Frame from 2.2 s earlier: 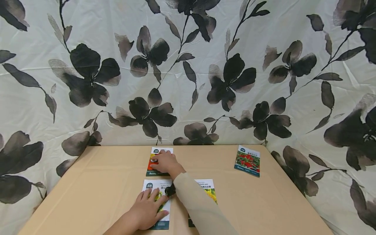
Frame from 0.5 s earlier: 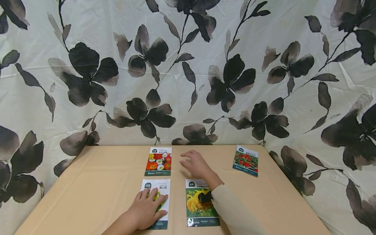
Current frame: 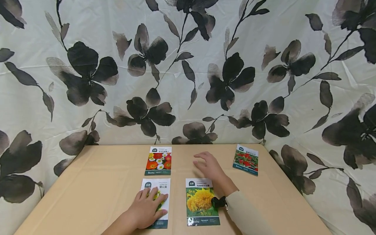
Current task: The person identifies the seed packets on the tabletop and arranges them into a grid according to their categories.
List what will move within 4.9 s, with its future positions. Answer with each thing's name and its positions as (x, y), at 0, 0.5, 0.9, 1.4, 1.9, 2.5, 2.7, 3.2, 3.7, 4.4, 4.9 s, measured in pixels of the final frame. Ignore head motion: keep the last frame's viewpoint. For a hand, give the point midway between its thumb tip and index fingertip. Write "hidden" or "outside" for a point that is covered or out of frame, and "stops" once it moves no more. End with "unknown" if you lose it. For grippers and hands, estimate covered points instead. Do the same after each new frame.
right hand: (192, 161) (205, 163) (217, 163) (230, 160) (236, 159) (238, 157) (237, 157) (237, 156) (237, 156) (235, 158) (235, 159)

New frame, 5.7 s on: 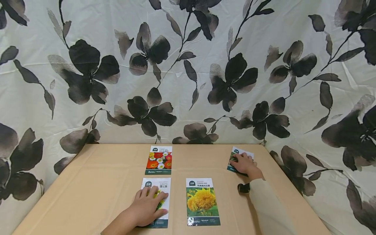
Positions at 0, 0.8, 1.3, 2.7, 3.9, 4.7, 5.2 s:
seed packet with red flowers and green foliage: (240, 161) (235, 162) (233, 161) (224, 162) (218, 162) (214, 161) (212, 161)
right hand: (232, 159) (226, 160) (223, 160) (214, 161) (207, 161) (203, 160) (201, 161)

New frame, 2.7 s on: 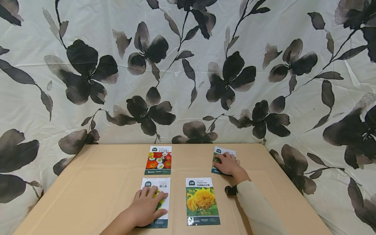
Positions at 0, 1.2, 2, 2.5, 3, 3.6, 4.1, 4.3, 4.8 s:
seed packet with red flowers and green foliage: (224, 161) (217, 161) (214, 161) (211, 161) (208, 160) (205, 160) (203, 160) (202, 160) (200, 160)
right hand: (214, 160) (206, 161) (203, 160) (201, 160) (198, 160) (195, 160) (192, 160) (191, 160) (189, 161)

